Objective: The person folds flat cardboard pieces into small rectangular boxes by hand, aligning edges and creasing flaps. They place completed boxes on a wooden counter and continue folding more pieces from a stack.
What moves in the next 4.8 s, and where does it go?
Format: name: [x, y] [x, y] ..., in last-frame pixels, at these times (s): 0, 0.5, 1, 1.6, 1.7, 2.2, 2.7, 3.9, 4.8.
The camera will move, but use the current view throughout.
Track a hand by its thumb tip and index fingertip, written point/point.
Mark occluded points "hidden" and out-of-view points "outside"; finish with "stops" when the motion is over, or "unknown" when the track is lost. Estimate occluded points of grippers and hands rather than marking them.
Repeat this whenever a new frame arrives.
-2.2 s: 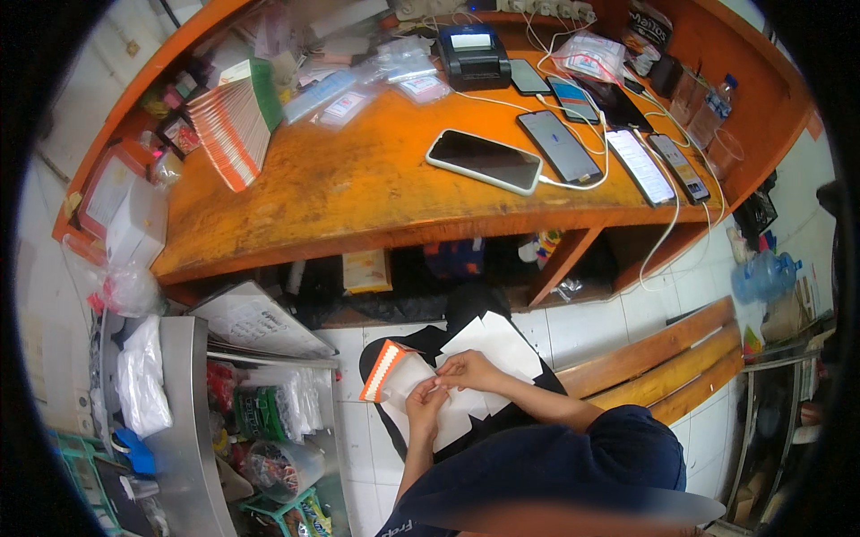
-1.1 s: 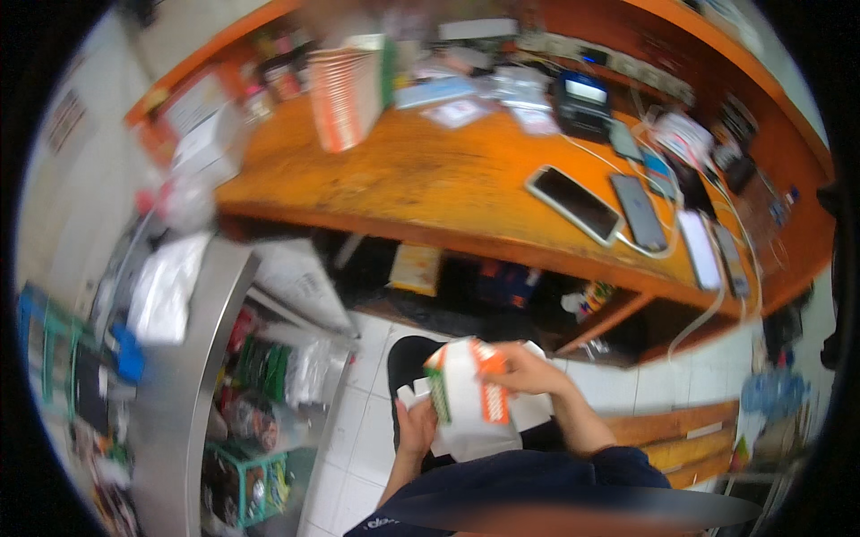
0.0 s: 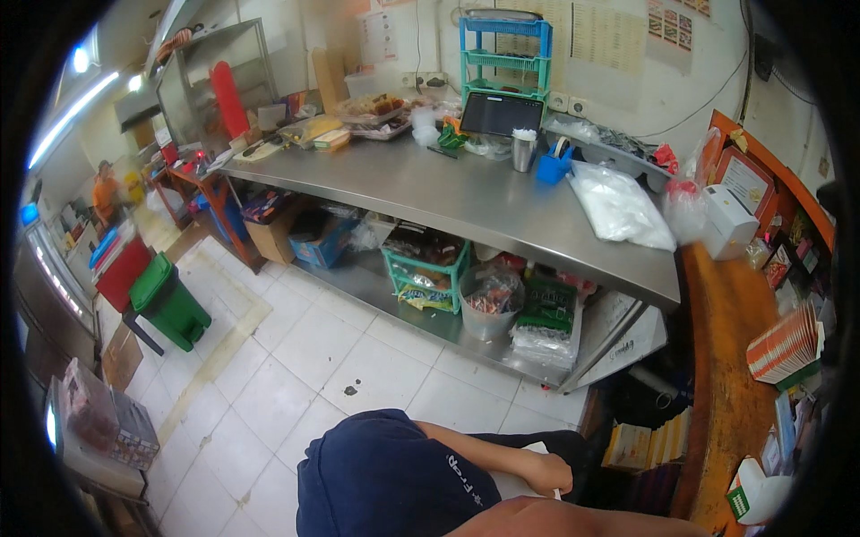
orange, green and white cardboard food box: hidden [606, 475] [565, 460] [580, 479] [591, 485] [575, 461] [602, 520] [589, 509] [588, 533]
left hand: [546, 498]/[553, 492] [571, 467]/[573, 430] [535, 473]/[533, 471] [532, 483]/[529, 481] [533, 490]/[532, 489] [542, 484]/[551, 467] [548, 490]/[561, 486] [564, 504]/[578, 500] [578, 509]/[604, 499]
right hand: [552, 527]/[565, 520] [594, 527]/[608, 525] [531, 490]/[528, 487] [534, 488]/[526, 487] [537, 489]/[529, 488] [526, 491]/[533, 485] [578, 503]/[581, 502] [583, 519]/[589, 522] [569, 508]/[583, 505]

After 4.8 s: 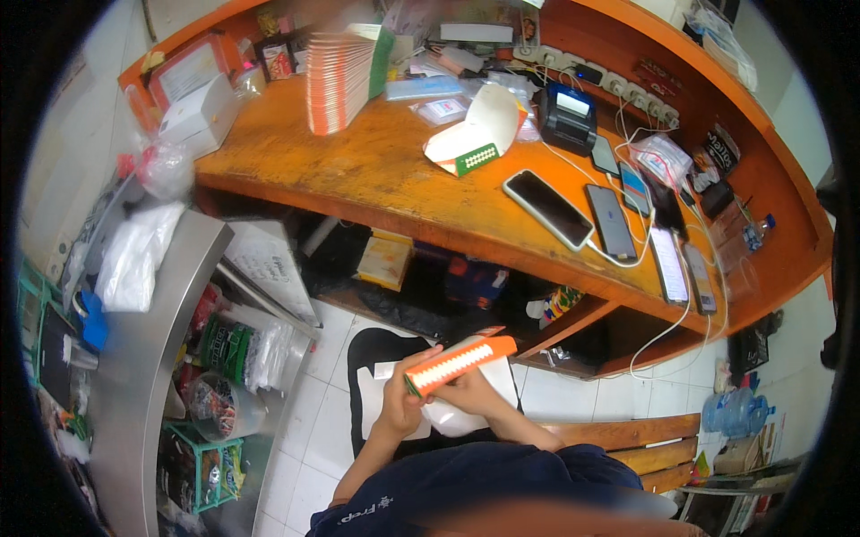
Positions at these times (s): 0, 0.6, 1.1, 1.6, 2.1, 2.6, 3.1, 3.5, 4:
orange, green and white cardboard food box: [457, 365] [407, 348] [397, 355] [380, 361] [377, 360] [373, 365] [381, 351] [378, 374] [369, 383]
left hand: [420, 395]/[416, 350] [398, 346]/[392, 340] [416, 364]/[413, 354] [415, 370]/[403, 357] [408, 371]/[390, 353] [388, 378]/[396, 370] [392, 383]/[382, 377] [416, 385]/[407, 382] [408, 386]/[389, 374]
right hand: [423, 387]/[422, 370] [430, 364]/[434, 359] [432, 358]/[433, 351] [425, 380]/[422, 370] [425, 374]/[413, 369] [416, 382]/[416, 371] [422, 379]/[422, 371] [421, 377]/[422, 368] [421, 399]/[411, 388]

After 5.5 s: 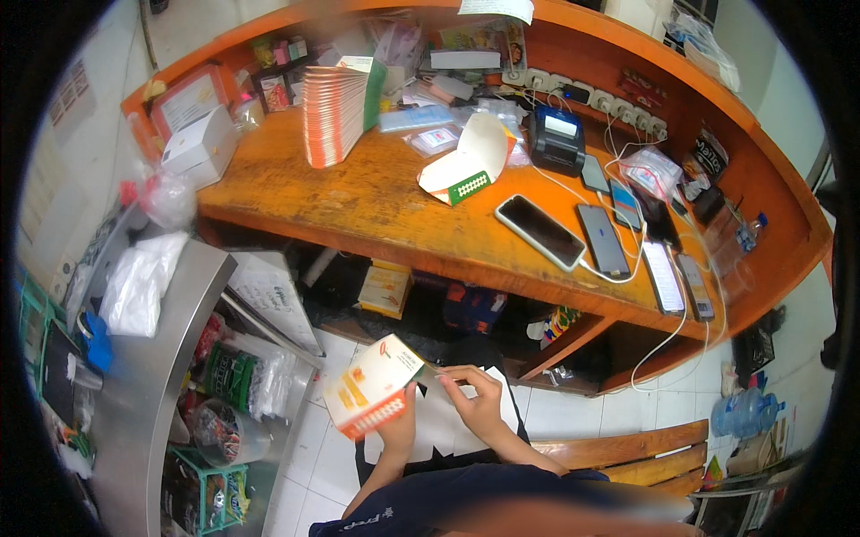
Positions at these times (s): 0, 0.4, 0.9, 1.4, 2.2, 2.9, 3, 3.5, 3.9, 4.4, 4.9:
orange, green and white cardboard food box: [374, 387] [388, 418] [429, 384] [403, 405] [402, 397] [400, 397] [396, 399] [409, 421] [416, 430] [435, 296] [400, 121]
left hand: [411, 393]/[394, 376] [422, 407]/[413, 389] [460, 436]/[452, 413] [430, 412]/[431, 409] [432, 415]/[433, 411] [428, 416]/[430, 411] [429, 416]/[429, 411] [389, 418]/[362, 408] [397, 418]/[403, 417] [391, 389]/[388, 375] [417, 417]/[409, 401]
right hand: [441, 382]/[442, 374] [434, 395]/[434, 385] [454, 391]/[459, 374] [438, 409]/[442, 404] [438, 407]/[439, 402] [437, 410]/[435, 403] [435, 409]/[434, 403] [444, 432]/[439, 418] [425, 399]/[420, 395] [495, 278]/[490, 262] [459, 405]/[456, 375]

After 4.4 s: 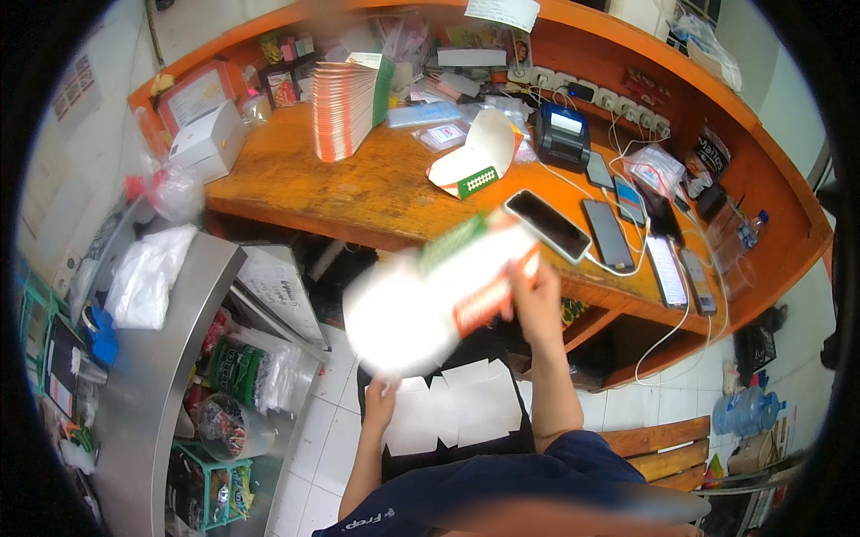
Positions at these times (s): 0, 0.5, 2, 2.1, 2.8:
orange, green and white cardboard food box: [443, 289] [410, 117] stops
flat white die-cut cardboard box blank: hidden [450, 423] [418, 376] [418, 374] [423, 351]
left hand: [400, 380]/[396, 367] [424, 409]/[417, 394] [412, 417]/[414, 417] [415, 418]/[416, 420] [405, 421]/[395, 405]
right hand: [505, 268]/[500, 254] [466, 397]/[463, 367] [435, 407]/[435, 409] [429, 406]/[428, 409] [416, 415]/[411, 414]

